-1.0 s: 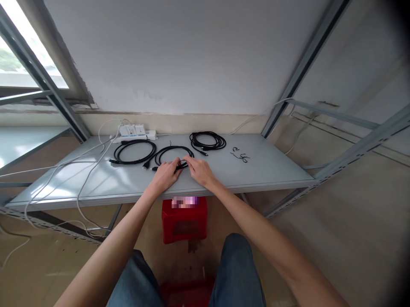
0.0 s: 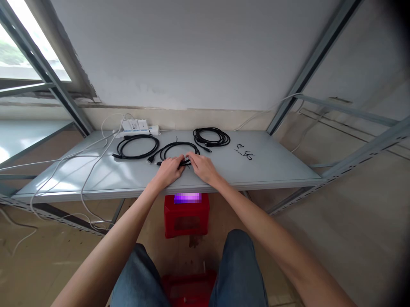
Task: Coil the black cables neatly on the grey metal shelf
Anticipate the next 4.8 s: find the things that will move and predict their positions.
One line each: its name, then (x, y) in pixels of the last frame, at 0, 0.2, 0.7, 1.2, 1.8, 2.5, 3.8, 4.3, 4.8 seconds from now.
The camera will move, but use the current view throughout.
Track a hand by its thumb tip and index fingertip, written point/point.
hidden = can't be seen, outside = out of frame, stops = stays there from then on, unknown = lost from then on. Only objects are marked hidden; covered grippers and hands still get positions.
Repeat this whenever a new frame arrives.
right hand: (190, 159)/(185, 158) (190, 159)/(183, 159) (189, 160)/(183, 158) (188, 160)/(183, 162) (185, 165)/(183, 160) (188, 163)/(183, 161) (189, 162)/(183, 160) (189, 164)/(182, 162) (187, 164)/(182, 162)

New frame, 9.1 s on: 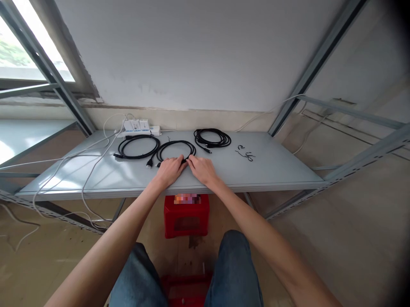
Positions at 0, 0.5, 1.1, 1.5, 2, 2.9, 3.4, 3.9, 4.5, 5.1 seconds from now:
left hand: (186, 163)/(182, 163) (186, 162)/(181, 165) (186, 163)/(182, 163) (185, 161)/(182, 163) (184, 161)/(182, 163) (184, 161)/(183, 163) (184, 160)/(182, 163) (185, 162)/(184, 163) (183, 164)/(183, 166) (178, 168)/(183, 169)
right hand: (188, 161)/(189, 163) (190, 159)/(190, 163) (188, 159)/(188, 163) (190, 158)/(187, 158) (190, 162)/(185, 159) (193, 159)/(188, 149) (194, 162)/(188, 159) (190, 162)/(184, 159) (188, 163)/(185, 165) (185, 165)/(183, 167)

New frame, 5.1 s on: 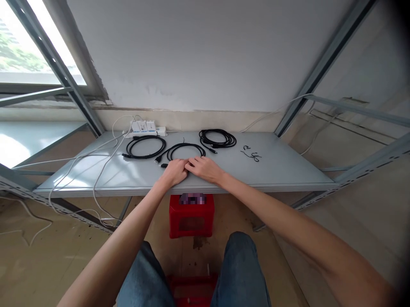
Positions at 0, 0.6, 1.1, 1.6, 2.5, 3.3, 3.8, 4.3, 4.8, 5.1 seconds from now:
right hand: (192, 165)/(190, 167) (192, 166)/(191, 169) (193, 166)/(193, 168) (193, 165)/(192, 167) (192, 162)/(193, 165) (197, 164)/(192, 163) (198, 162)/(194, 161) (194, 160)/(193, 161) (192, 163)/(191, 165) (190, 162)/(194, 160)

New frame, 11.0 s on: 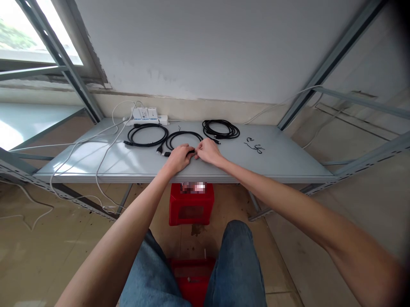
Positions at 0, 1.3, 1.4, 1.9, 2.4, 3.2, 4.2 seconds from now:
right hand: (197, 150)/(196, 154) (200, 150)/(194, 150) (199, 150)/(195, 151) (197, 149)/(195, 152) (197, 150)/(195, 152) (193, 151)/(196, 150) (198, 149)/(199, 144)

